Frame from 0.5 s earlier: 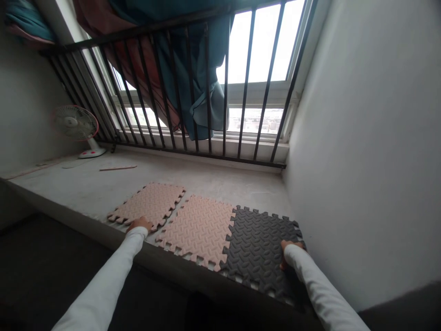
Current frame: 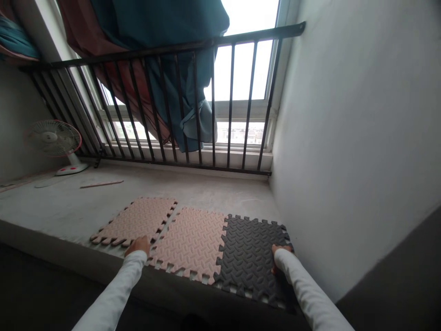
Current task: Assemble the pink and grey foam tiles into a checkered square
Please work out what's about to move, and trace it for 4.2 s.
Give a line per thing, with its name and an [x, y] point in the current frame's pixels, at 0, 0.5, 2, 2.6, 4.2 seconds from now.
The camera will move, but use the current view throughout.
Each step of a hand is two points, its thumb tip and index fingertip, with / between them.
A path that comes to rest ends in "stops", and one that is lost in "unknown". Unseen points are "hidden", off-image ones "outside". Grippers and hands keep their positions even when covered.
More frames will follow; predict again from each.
pink foam tile: [138, 220] [173, 212] [251, 201] stops
left hand: [147, 242]/[147, 240] [195, 220]/[193, 217] unknown

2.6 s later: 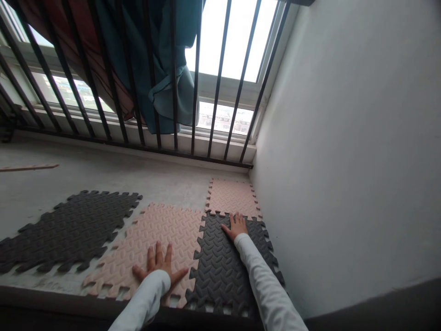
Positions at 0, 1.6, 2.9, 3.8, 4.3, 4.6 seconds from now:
dark grey foam tile: [74, 227] hidden [184, 189] stops
right hand: [224, 221]/[233, 211] [221, 234]/[227, 215] stops

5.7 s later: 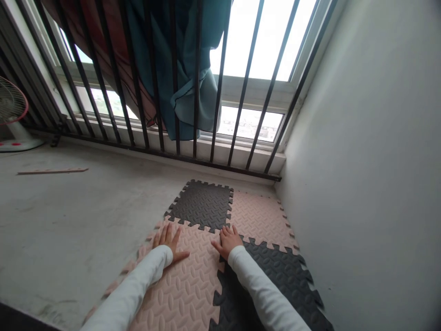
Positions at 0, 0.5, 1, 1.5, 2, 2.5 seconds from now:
right hand: [212, 237]/[219, 226] [222, 202]/[229, 197] unknown

